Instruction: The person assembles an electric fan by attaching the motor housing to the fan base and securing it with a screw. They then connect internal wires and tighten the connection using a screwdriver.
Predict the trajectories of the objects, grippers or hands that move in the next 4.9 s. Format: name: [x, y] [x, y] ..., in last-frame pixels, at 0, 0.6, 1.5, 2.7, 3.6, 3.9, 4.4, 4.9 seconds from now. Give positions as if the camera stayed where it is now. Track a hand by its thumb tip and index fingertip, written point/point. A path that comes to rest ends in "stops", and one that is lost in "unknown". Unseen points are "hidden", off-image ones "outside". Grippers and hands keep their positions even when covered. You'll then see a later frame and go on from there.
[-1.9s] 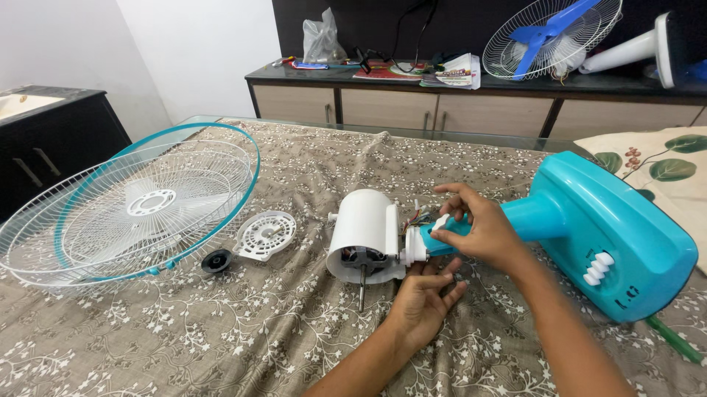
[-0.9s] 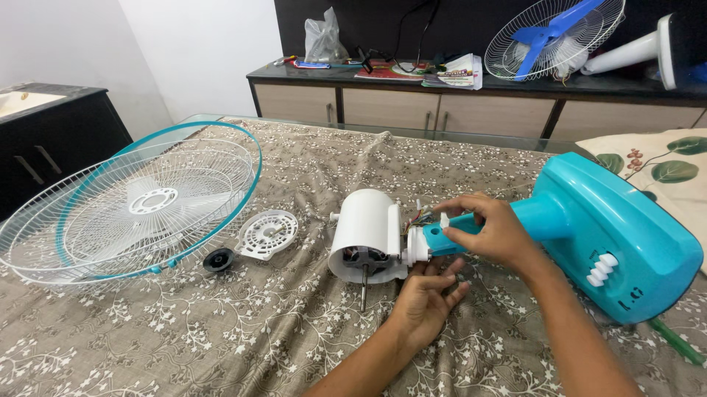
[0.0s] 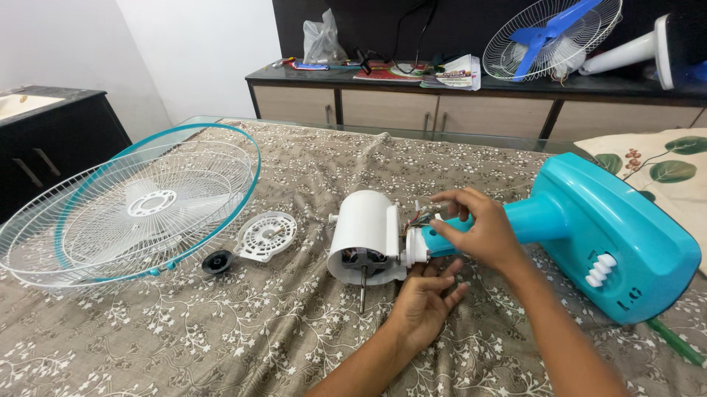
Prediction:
left hand: [449, 281]/[440, 248] [450, 281]/[441, 247] [449, 279]/[440, 246] [449, 279]/[442, 245] [443, 277]/[439, 248] [426, 250]/[440, 247] [412, 245]/[439, 244] [415, 248]/[445, 252]
right hand: [434, 225]/[432, 199] [434, 224]/[437, 213] [439, 225]/[447, 218] [440, 232]/[436, 212] [444, 223]/[436, 217] [438, 223]/[435, 212] [433, 227]/[431, 207] [457, 256]/[442, 215]

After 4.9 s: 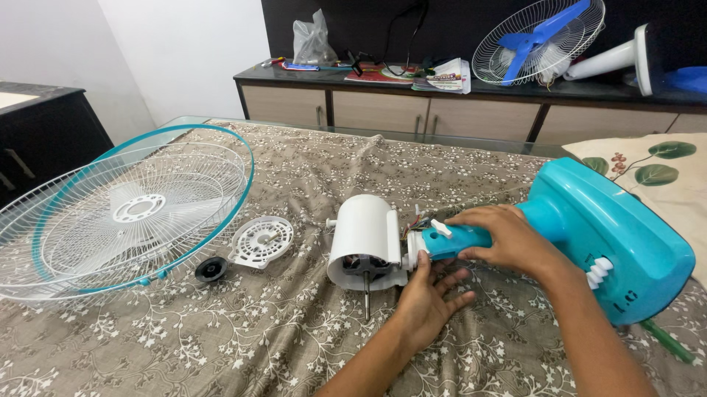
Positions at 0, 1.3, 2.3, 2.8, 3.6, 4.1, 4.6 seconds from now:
teal fan body with white motor housing: [547, 218] [557, 233] [551, 211] [544, 210] stops
left hand: [420, 253]/[449, 257] [421, 251]/[438, 247] [413, 244]/[426, 237] stops
right hand: [462, 261]/[447, 220] [460, 268]/[445, 220] [452, 250]/[434, 199] [449, 251]/[431, 201] [447, 255]/[431, 202] [436, 246]/[408, 222] [419, 237]/[434, 225]

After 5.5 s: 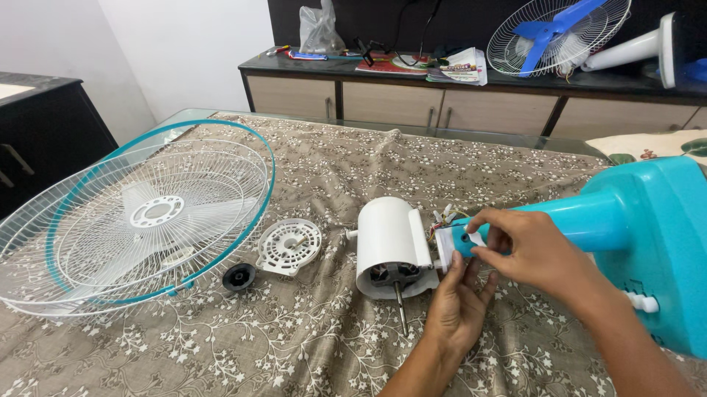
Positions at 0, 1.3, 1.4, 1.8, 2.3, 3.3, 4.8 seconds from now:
right hand: [473, 254]/[469, 228] [482, 259]/[458, 228] [479, 258]/[467, 234] [464, 250]/[475, 230] [476, 249]/[490, 236] [466, 251]/[484, 233] [470, 251]/[475, 228]

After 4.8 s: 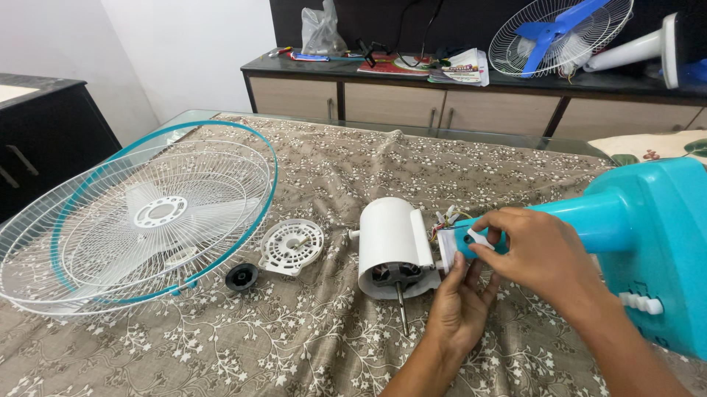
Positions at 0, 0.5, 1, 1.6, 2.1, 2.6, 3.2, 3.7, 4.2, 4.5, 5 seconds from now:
teal fan body with white motor housing: [608, 221] [606, 221] [606, 221] [605, 220] [605, 218] [602, 219] [602, 220] [604, 219] [605, 221] [605, 222] [623, 220]
right hand: [471, 251]/[476, 228] [468, 246]/[469, 211] [488, 257]/[491, 233] [491, 289]/[480, 261] [498, 264]/[504, 241] [489, 266]/[488, 241] [458, 244]/[493, 243] [476, 263]/[463, 232] [467, 251]/[473, 227] [471, 246]/[478, 232] [529, 270]/[509, 206]

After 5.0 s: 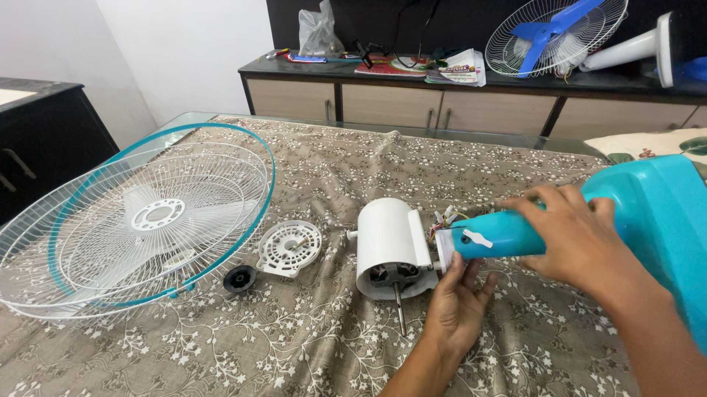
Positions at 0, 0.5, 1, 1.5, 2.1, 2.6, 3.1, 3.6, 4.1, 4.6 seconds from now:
teal fan body with white motor housing: [619, 218] [602, 224] [604, 226] [604, 228] [632, 235] stops
small metal screw: hidden hidden hidden hidden hidden hidden hidden [507, 275] [496, 282] [492, 288]
left hand: [455, 254]/[460, 246] [456, 259]/[459, 252] [455, 260]/[462, 255] [481, 280]/[486, 278] [375, 209]/[374, 225] [303, 249]/[294, 246] [360, 232]/[356, 225] [499, 275]/[512, 281] [497, 289]/[495, 281] [501, 291]/[495, 284]
right hand: [527, 269]/[506, 205] [538, 262]/[505, 204] [533, 266]/[503, 204] [530, 272]/[503, 203] [482, 252]/[469, 228] [518, 251]/[506, 229] [513, 247]/[509, 225] [515, 281]/[506, 266] [514, 279]/[508, 277] [503, 286]/[507, 283]

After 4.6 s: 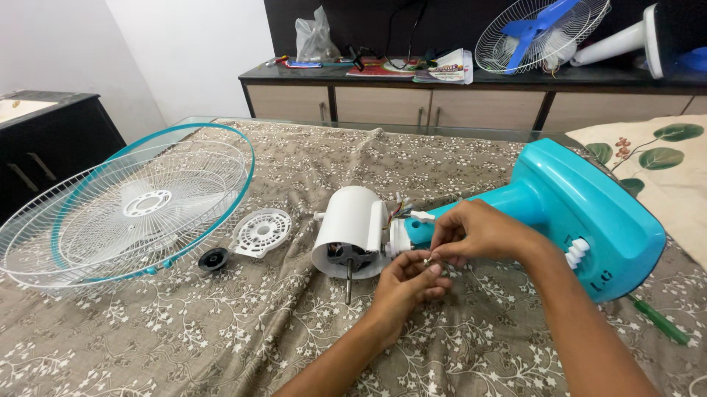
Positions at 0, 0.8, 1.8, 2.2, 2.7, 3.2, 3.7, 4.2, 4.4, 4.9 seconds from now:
small metal screw: [428, 260] [427, 256] [429, 252] [426, 254] [423, 256] [424, 253] [427, 244] [430, 249] [420, 248] [424, 251]
left hand: [435, 263]/[435, 258] [430, 265]/[422, 253] [420, 257]/[425, 260] [424, 262]/[422, 254] [424, 259]/[428, 250] [419, 255]/[427, 255] [423, 242]/[428, 244] [423, 248]/[430, 250] [416, 248]/[422, 249] [417, 250]/[424, 251]
right hand: [434, 257]/[439, 255] [437, 260]/[441, 254] [438, 258]/[442, 251] [437, 259]/[442, 252] [434, 260]/[437, 253] [441, 215]/[436, 204] [436, 229]/[434, 223] [431, 231]/[420, 205] [429, 221]/[430, 210] [434, 214]/[423, 193]

